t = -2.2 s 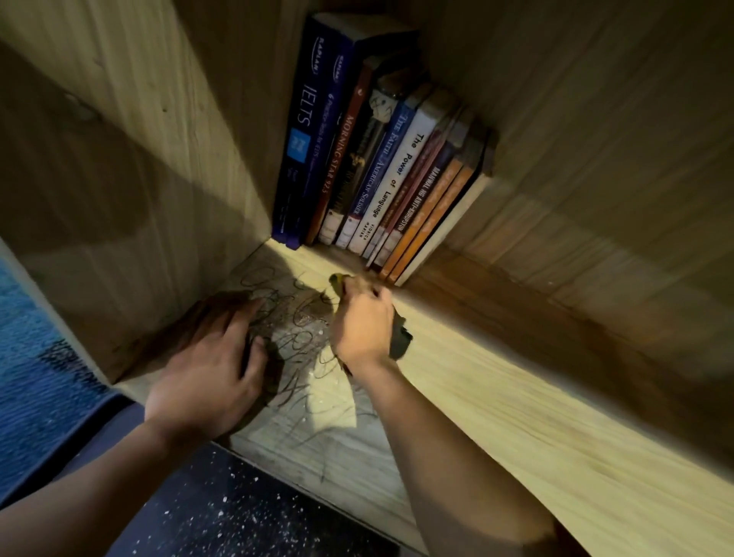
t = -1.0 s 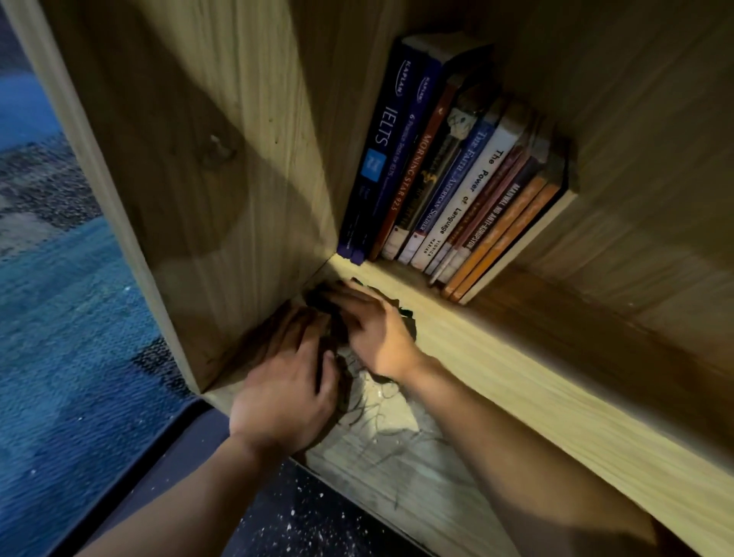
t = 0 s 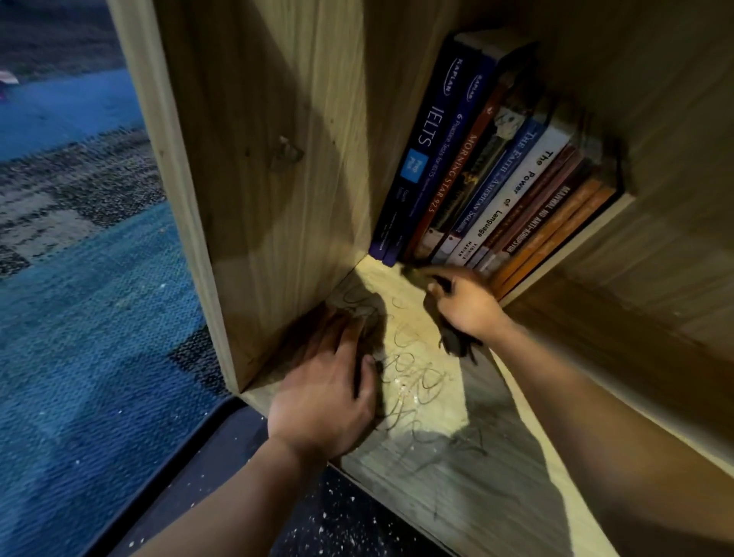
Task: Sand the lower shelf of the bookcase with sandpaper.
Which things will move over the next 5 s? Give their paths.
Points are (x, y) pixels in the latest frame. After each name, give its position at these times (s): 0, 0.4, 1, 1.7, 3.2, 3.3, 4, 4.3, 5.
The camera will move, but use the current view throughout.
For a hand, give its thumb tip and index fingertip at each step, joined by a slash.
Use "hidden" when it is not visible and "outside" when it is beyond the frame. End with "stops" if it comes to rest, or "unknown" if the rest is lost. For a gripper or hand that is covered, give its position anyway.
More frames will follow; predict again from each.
dark sandpaper piece: (447, 312) (396, 309) (391, 326) (438, 316) (554, 406) (476, 455) (498, 422) (509, 408) (549, 417)
left hand: (376, 348)/(360, 300) (364, 347)/(347, 304) (363, 343)/(340, 313) (371, 346)/(342, 320) (375, 349)/(341, 311) (372, 349)/(339, 312) (392, 374)/(381, 336) (409, 373)/(381, 337) (391, 372)/(375, 351)
right hand: (432, 288)/(419, 267) (381, 293)/(360, 276) (380, 332)/(354, 312) (395, 309)/(401, 270) (515, 408)/(502, 363) (458, 475)/(427, 426) (478, 422)/(463, 380) (482, 402)/(473, 362) (521, 412)/(517, 367)

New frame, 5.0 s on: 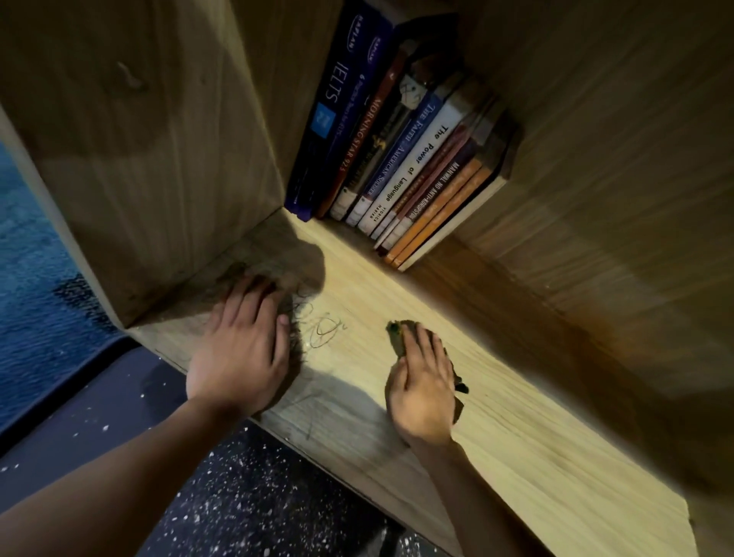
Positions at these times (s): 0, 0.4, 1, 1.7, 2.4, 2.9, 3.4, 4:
dark sandpaper piece: (422, 362) (430, 433) (546, 480) (427, 452) (487, 450) (451, 312) (431, 381) (368, 334)
left hand: (283, 317)/(275, 299) (282, 321)/(275, 301) (306, 333)/(299, 301) (304, 332)/(299, 301) (320, 336)/(319, 291) (322, 312)/(320, 273) (264, 303)/(266, 256) (242, 298)/(264, 248)
right hand: (400, 357)/(405, 320) (424, 429)/(423, 386) (530, 450)/(535, 421) (446, 442)/(422, 421) (489, 437)/(498, 409) (436, 305)/(438, 281) (411, 366)/(409, 329) (327, 344)/(337, 291)

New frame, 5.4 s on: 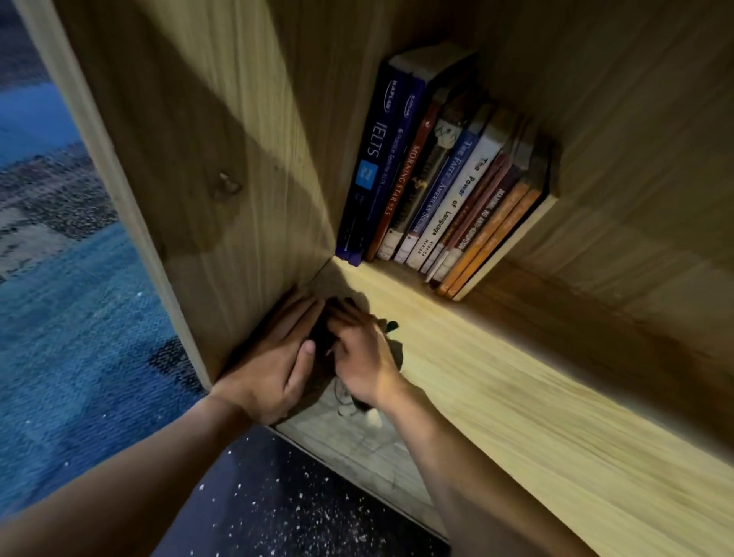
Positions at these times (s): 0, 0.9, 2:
dark sandpaper piece: (359, 342) (361, 351) (464, 453)
left hand: (320, 350)/(319, 309) (281, 280)/(283, 245) (251, 447)/(271, 395)
right hand: (328, 344)/(316, 331) (328, 357)/(325, 320) (434, 456)/(438, 405)

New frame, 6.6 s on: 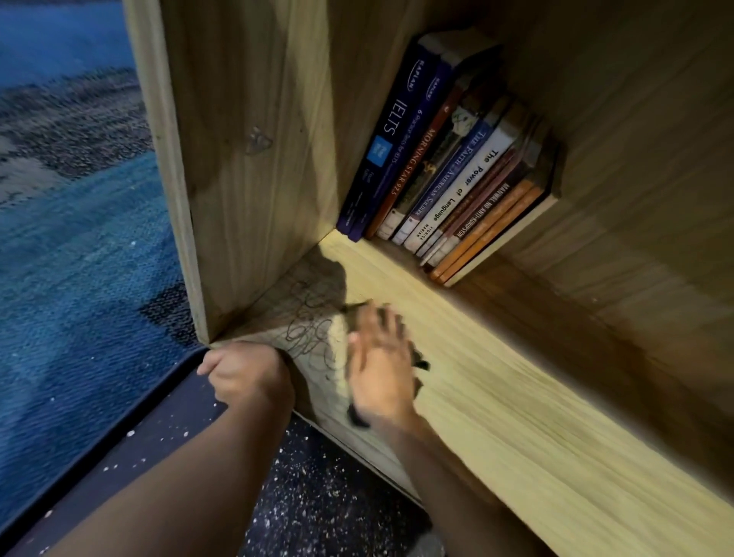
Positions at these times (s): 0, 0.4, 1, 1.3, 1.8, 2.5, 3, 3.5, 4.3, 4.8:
dark sandpaper piece: (381, 350) (409, 334) (366, 352) (363, 328) (368, 325) (331, 298) (326, 308) (320, 319) (351, 357) (382, 397)
left hand: (219, 343)/(234, 350) (221, 346)/(224, 352) (229, 358)/(215, 367) (217, 369)/(225, 372) (203, 373)/(213, 373) (210, 344)/(235, 353) (223, 355)/(233, 359) (225, 359)/(212, 367) (165, 225)/(153, 161) (269, 31)/(205, 145)
right hand: (354, 349)/(355, 313) (379, 321)/(386, 292) (363, 340)/(349, 306) (345, 319)/(333, 285) (358, 308)/(347, 277) (297, 294)/(295, 247) unknown

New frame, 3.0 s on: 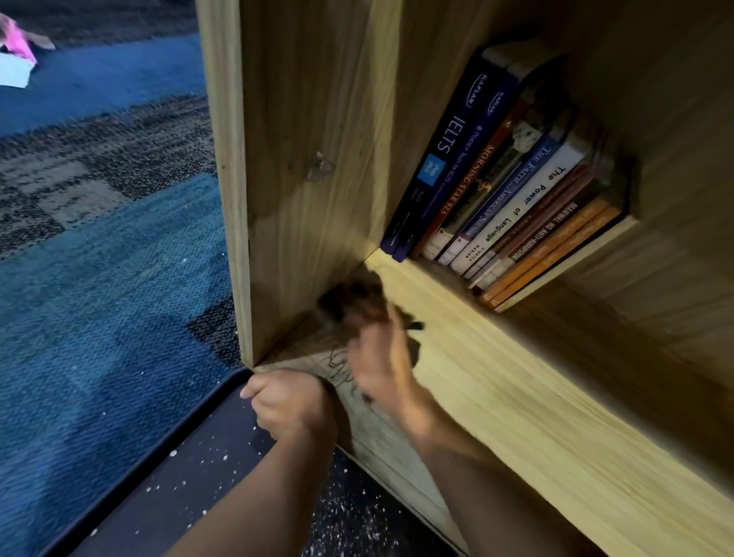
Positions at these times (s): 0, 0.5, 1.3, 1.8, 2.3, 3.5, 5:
dark sandpaper piece: (370, 332) (365, 344) (398, 389) (433, 437) (368, 404) (364, 339) (332, 368)
left hand: (266, 378)/(275, 381) (267, 382)/(254, 388) (223, 256)/(212, 188) (344, 49)/(268, 173) (349, 62)/(282, 180) (337, 58)/(281, 136) (333, 62)/(285, 139)

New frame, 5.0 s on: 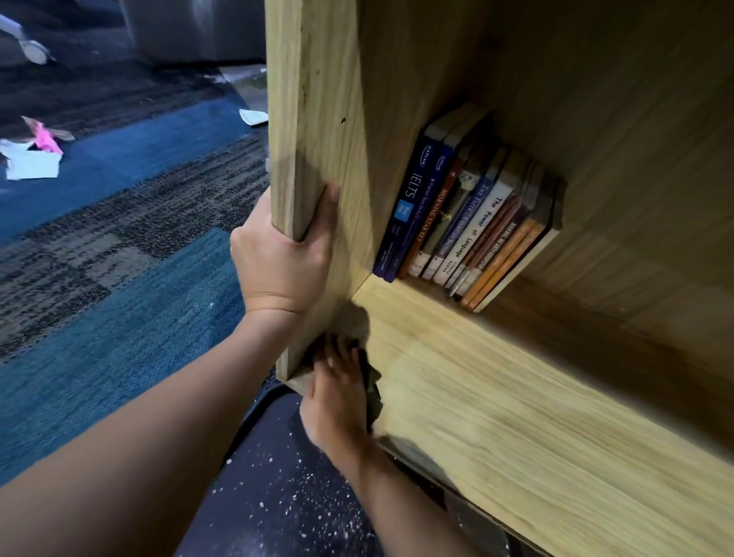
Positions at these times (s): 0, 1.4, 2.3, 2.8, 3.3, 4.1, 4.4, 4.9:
dark sandpaper piece: (347, 373) (408, 378) (376, 372) (376, 330) (323, 340) (363, 335) (478, 356) (381, 425)
left hand: (332, 184)/(308, 225) (332, 185)/(308, 226) (333, 188)/(303, 231) (329, 191)/(309, 224) (326, 194)/(308, 237) (327, 194)/(300, 242) (328, 194)/(301, 245) (313, 240)/(285, 248)
right hand: (321, 392)/(317, 359) (406, 369)/(410, 341) (353, 380)/(339, 353) (362, 328)/(355, 307) (315, 321)/(329, 306) (327, 343)/(343, 304) (477, 355)/(482, 339) (372, 447)/(360, 400)

